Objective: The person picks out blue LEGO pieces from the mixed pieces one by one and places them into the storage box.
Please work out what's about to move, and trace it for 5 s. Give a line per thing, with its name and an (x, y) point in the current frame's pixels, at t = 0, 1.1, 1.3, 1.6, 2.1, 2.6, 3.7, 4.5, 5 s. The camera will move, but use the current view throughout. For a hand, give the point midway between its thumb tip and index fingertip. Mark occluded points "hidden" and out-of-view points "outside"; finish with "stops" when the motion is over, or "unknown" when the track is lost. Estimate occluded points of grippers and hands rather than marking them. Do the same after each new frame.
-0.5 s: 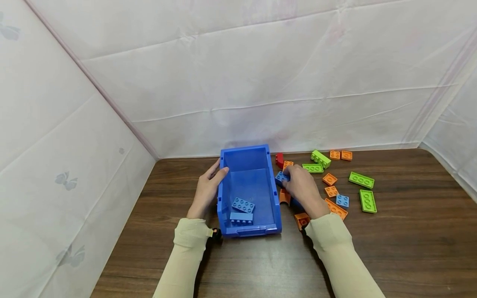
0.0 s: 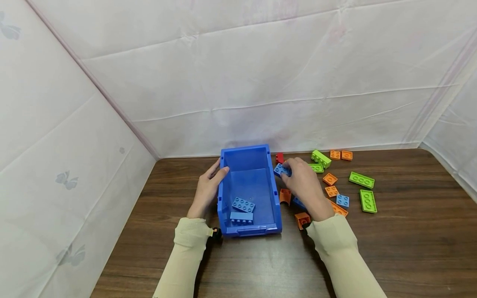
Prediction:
blue 2x4 LEGO brick: (282, 171) (279, 165) (272, 167) (262, 170) (255, 174) (247, 182) (239, 193) (243, 190) (244, 192)
right hand: (277, 171) (272, 166) (265, 168) (256, 172) (249, 177) (240, 184) (232, 193) (238, 191) (239, 191)

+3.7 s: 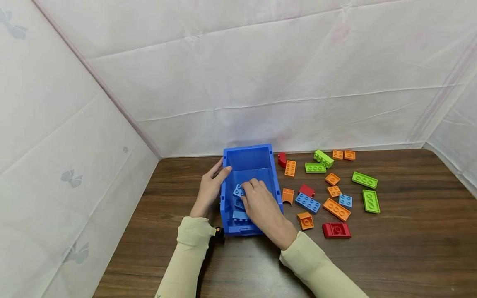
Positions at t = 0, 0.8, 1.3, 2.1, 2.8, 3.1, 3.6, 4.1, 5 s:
right hand: (235, 192) (241, 191) (242, 190) (244, 192) (246, 196) (246, 196) (245, 195) (241, 195) unknown

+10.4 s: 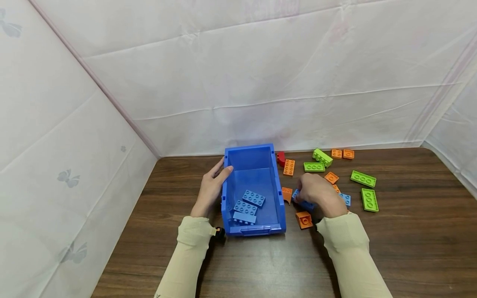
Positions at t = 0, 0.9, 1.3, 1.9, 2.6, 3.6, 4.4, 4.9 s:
blue 2x4 LEGO brick: (303, 199) (295, 182) (290, 173) (284, 169) (267, 171) (253, 173) (247, 176) (244, 181)
right hand: (292, 197) (286, 179) (282, 174) (276, 169) (258, 169) (244, 173) (239, 178) (237, 178)

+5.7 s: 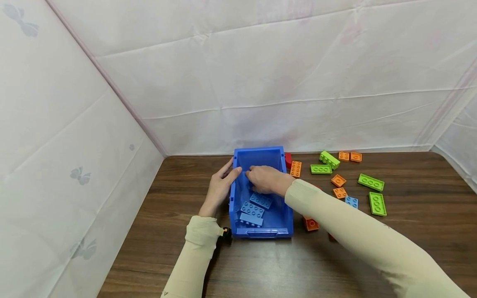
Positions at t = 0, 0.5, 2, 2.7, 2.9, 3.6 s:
right hand: (242, 184) (243, 184) (241, 183) (251, 185) (258, 185) unknown

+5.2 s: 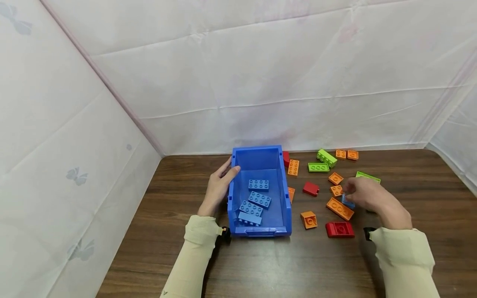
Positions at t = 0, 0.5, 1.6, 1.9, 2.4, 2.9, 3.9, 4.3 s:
small blue 2x2 LEGO brick: (348, 201) (348, 202) (348, 203) (348, 202) (347, 201) (342, 196) (321, 178) hidden
right hand: (343, 196) (340, 199) (338, 201) (339, 201) (339, 199) (335, 196) (308, 181) unknown

